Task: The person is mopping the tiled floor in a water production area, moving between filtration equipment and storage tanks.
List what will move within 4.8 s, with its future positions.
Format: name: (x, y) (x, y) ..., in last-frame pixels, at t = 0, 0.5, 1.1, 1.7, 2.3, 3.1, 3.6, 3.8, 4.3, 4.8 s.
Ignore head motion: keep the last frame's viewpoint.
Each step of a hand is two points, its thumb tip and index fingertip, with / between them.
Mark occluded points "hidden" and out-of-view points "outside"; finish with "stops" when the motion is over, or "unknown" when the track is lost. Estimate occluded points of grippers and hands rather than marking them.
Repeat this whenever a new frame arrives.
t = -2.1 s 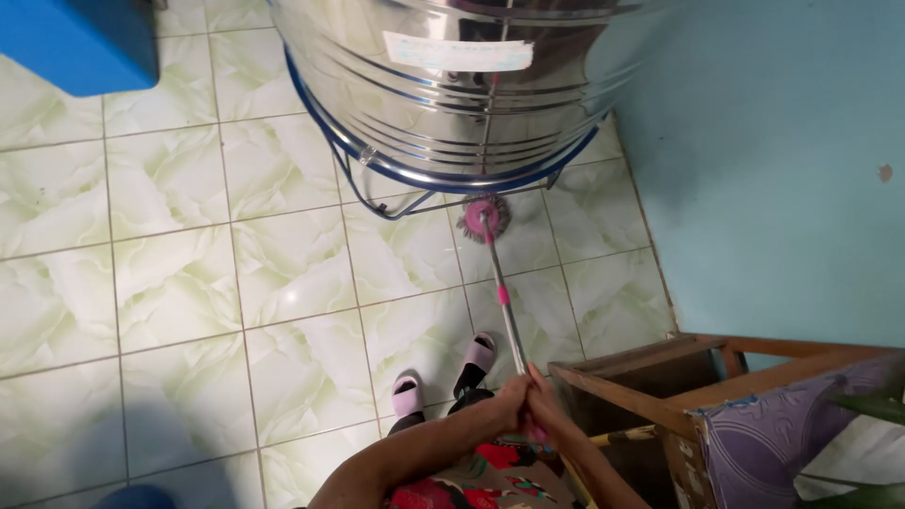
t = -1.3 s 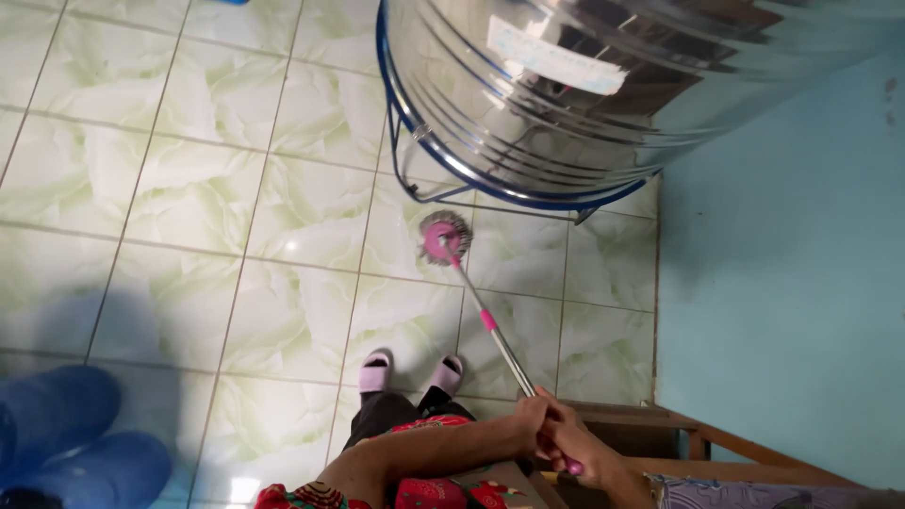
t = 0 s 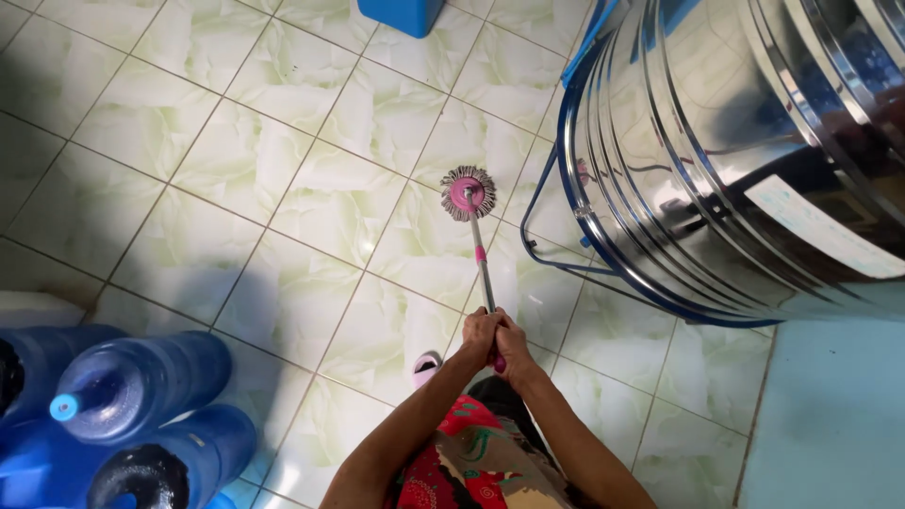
pink spin mop with metal handle: (479, 254) (478, 175) (542, 45) outside outside outside outside outside outside outside
left hand: (497, 313)/(496, 319) (492, 224)/(486, 233) (536, 90)/(530, 104) outside/(539, 5) (528, 37)/(520, 42) outside outside outside outside outside
right hand: (493, 317)/(493, 304) (487, 223)/(482, 220) (525, 106)/(524, 102) outside (524, 22)/(524, 25) outside outside outside outside outside

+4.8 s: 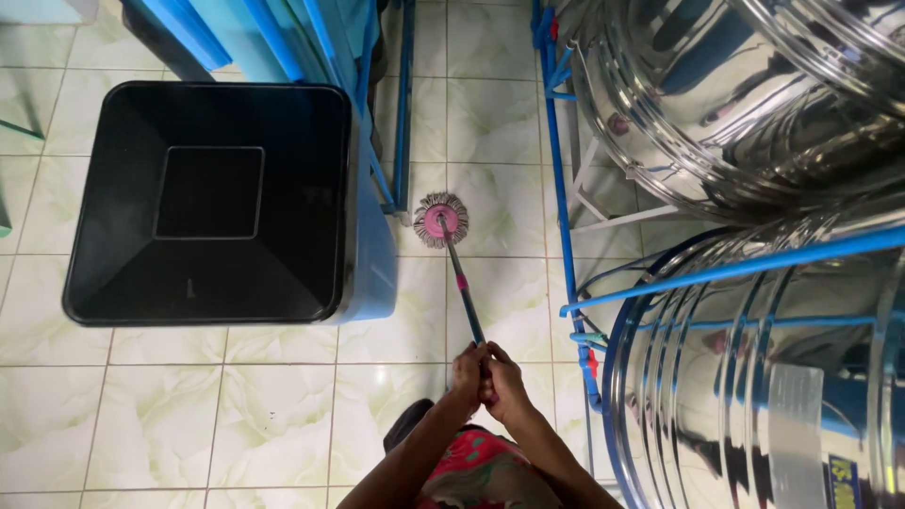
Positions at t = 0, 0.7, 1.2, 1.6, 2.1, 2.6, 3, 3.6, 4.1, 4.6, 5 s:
pink spin mop with metal handle: (462, 283) (452, 267) (455, 266) (490, 279) (495, 278) (516, 236) (515, 268) (498, 304) (500, 344) (509, 337) (516, 309)
left hand: (481, 344)/(484, 353) (475, 326)/(468, 317) (474, 333)/(468, 322) (509, 359)/(497, 347) (501, 354)/(493, 340) (514, 305)/(509, 294) (520, 348)/(510, 331) (497, 375)/(496, 366) (498, 427)/(490, 404) (499, 408)/(496, 391) (497, 370)/(495, 353)
right hand: (488, 356)/(487, 343) (477, 336)/(474, 324) (478, 341)/(473, 333) (515, 373)/(508, 361) (503, 366)/(499, 353) (513, 314)/(509, 303) (518, 355)/(515, 342) (489, 384)/(487, 371) (487, 436)/(487, 420) (490, 418)/(487, 403) (488, 379)/(487, 365)

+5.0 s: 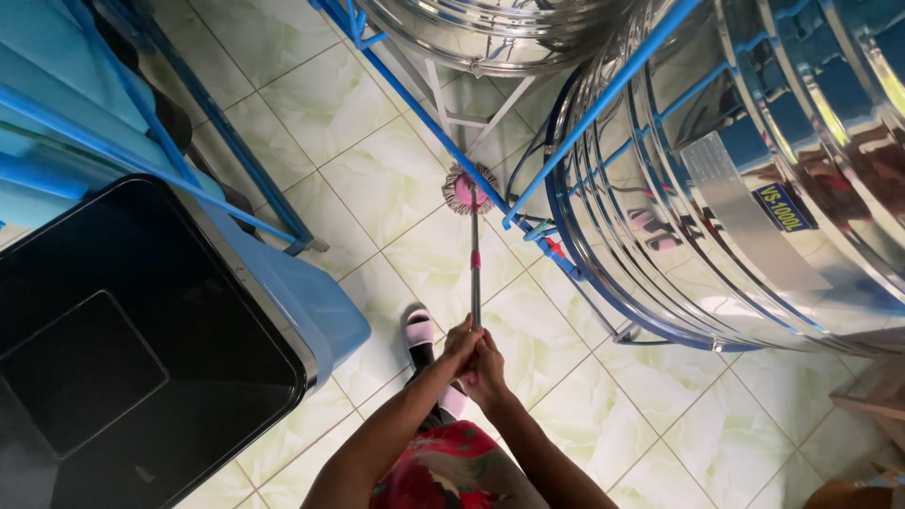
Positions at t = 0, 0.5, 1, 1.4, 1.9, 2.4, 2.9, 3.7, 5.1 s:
pink spin mop with metal handle: (475, 260) (469, 256) (468, 292) (470, 284) (475, 299) (467, 353) (445, 384) (480, 379) (499, 352)
left hand: (480, 326)/(470, 312) (470, 327)/(461, 314) (465, 365)/(457, 349) (465, 352)/(456, 338) (468, 361)/(460, 347) (450, 429)/(447, 410) (420, 459)/(419, 432) (438, 454)/(438, 426) (455, 412)/(457, 389)
right hand: (479, 337)/(472, 325) (467, 334)/(463, 322) (463, 378)/(460, 364) (463, 360)/(457, 353) (466, 373)/(462, 362) (443, 451)/(440, 435) (406, 499)/(412, 476) (431, 476)/(438, 456) (446, 426)/(451, 411)

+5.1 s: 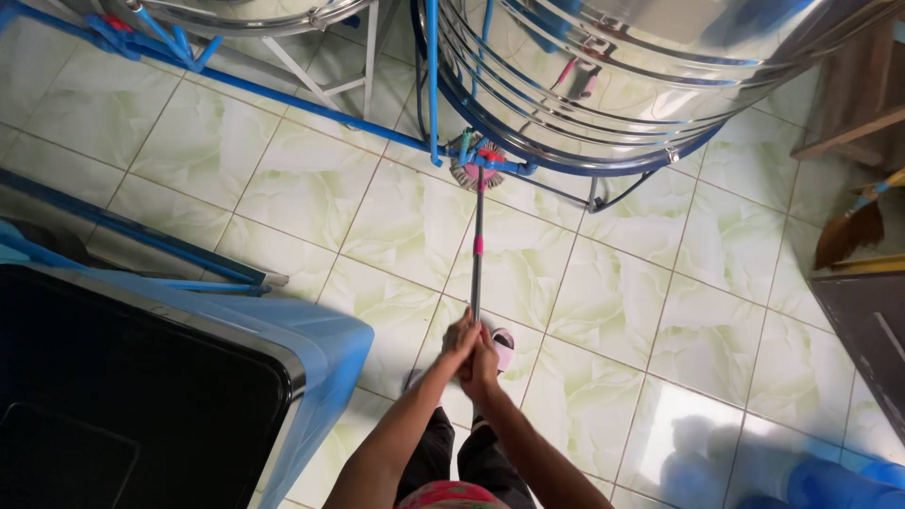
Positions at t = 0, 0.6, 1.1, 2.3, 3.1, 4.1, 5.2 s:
pink spin mop with metal handle: (478, 246) (485, 255) (494, 298) (514, 310) (539, 318) (586, 336) (571, 435)
left hand: (479, 322)/(469, 305) (478, 337)/(470, 318) (483, 388)/(474, 365) (502, 384)/(495, 360) (518, 397)/(511, 373) (557, 408)/(550, 381) outside/(518, 477)
right hand: (477, 331)/(472, 319) (477, 348)/(479, 334) (484, 403)/(484, 388) (503, 402)/(500, 385) (518, 413)/(519, 395) (559, 424)/(557, 407) outside

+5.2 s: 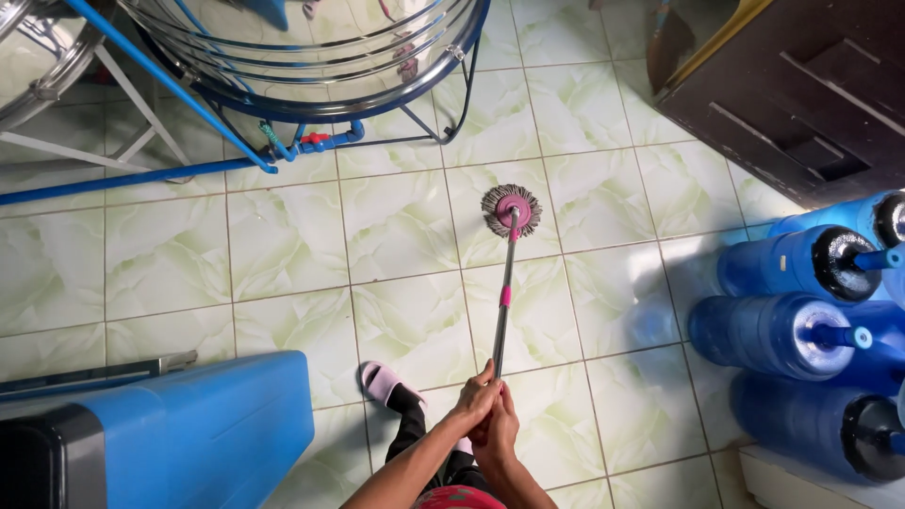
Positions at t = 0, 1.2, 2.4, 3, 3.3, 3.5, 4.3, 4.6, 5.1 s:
pink spin mop with metal handle: (505, 296) (555, 271) (532, 383) (462, 357) (460, 373) (436, 354) (247, 270) (226, 271) (177, 294)
left hand: (499, 380)/(488, 360) (534, 335)/(525, 319) (593, 454)/(600, 450) (524, 399)/(542, 392) (542, 388)/(566, 381) (515, 367)/(537, 357) (327, 283)/(345, 274) (331, 272)/(348, 256) (271, 261)/(289, 247)
right hand: (497, 392)/(498, 377) (533, 345)/(531, 332) (616, 484)/(600, 460) (543, 426)/(533, 407) (568, 416)/(554, 403) (537, 388)/(523, 375) (320, 280)/(316, 277) (304, 269)/(303, 266) (261, 277)/(261, 280)

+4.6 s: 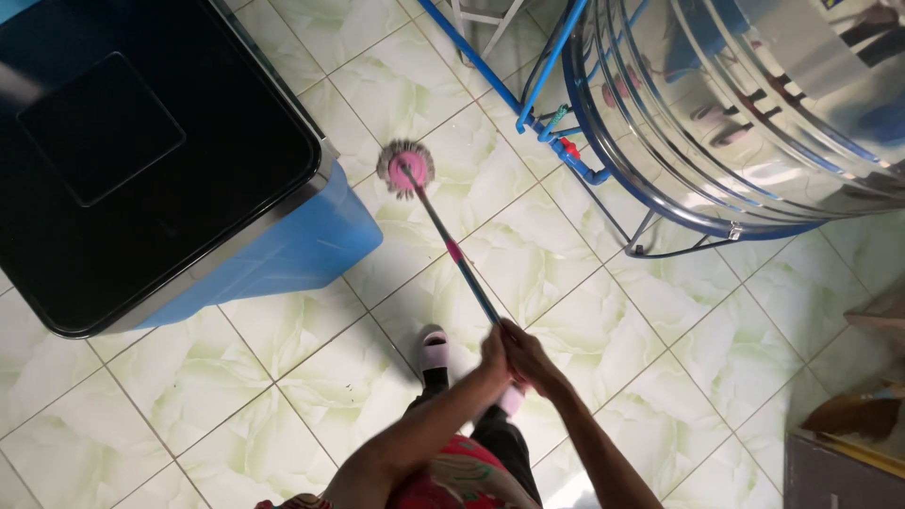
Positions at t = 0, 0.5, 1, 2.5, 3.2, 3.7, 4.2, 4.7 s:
pink spin mop with metal handle: (454, 249) (419, 228) (422, 213) (291, 17) (324, 63) (305, 33) (311, 27) outside
left hand: (492, 324)/(514, 331) (483, 284)/(501, 289) (466, 263)/(465, 264) (340, 81)/(348, 86) (387, 117)/(390, 121) (366, 92)/(386, 93) (380, 81)/(379, 79) (391, 56)/(384, 59)
right hand: (502, 334)/(498, 322) (473, 296)/(465, 288) (478, 276)/(473, 270) (341, 68)/(334, 69) (397, 93)/(389, 95) (375, 60)/(366, 67) (393, 63)/(385, 64) (400, 34)/(391, 36)

